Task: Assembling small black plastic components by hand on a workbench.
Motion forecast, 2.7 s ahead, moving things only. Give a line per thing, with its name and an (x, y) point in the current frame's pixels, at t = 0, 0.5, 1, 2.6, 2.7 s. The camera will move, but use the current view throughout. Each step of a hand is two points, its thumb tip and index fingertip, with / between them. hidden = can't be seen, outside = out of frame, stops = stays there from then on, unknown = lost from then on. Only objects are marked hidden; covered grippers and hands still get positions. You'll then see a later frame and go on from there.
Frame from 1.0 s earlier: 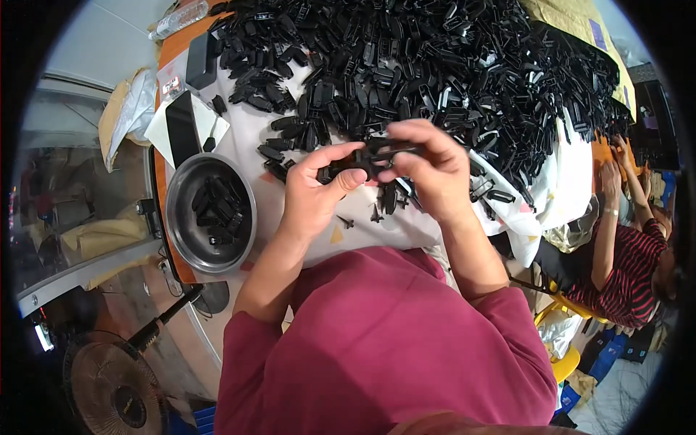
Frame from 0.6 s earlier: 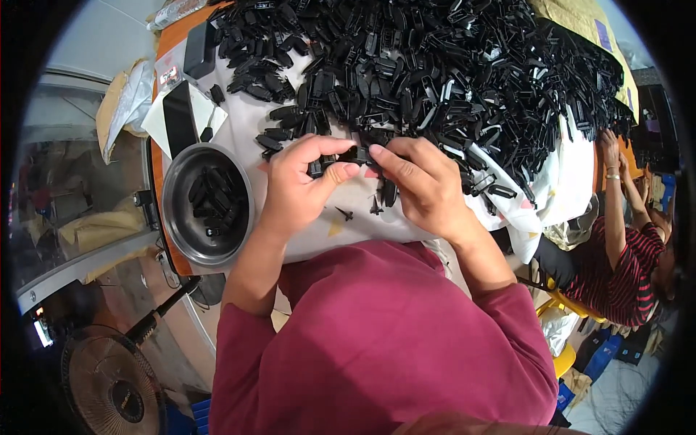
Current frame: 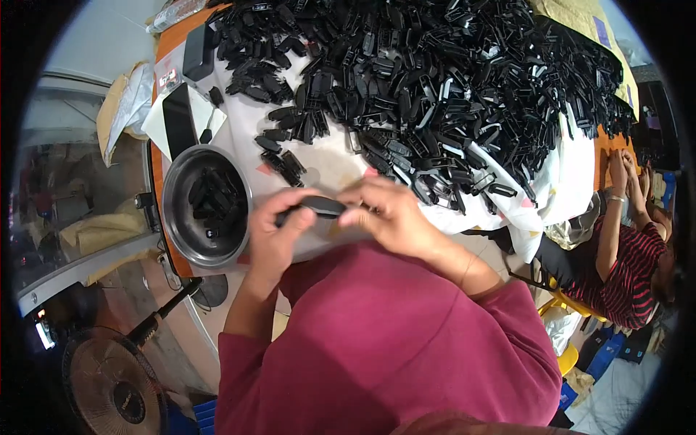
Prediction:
black plastic loop frame: hidden (411, 108) (416, 129) hidden hidden
left hand: (310, 212)/(310, 197) (358, 144)/(370, 132) (377, 133)/(375, 119) (307, 156)/(306, 148) (303, 149)/(300, 142)
right hand: (342, 225)/(342, 202) (411, 102)/(414, 94) (417, 143)/(419, 117) (359, 167)/(365, 159) (358, 155)/(367, 148)

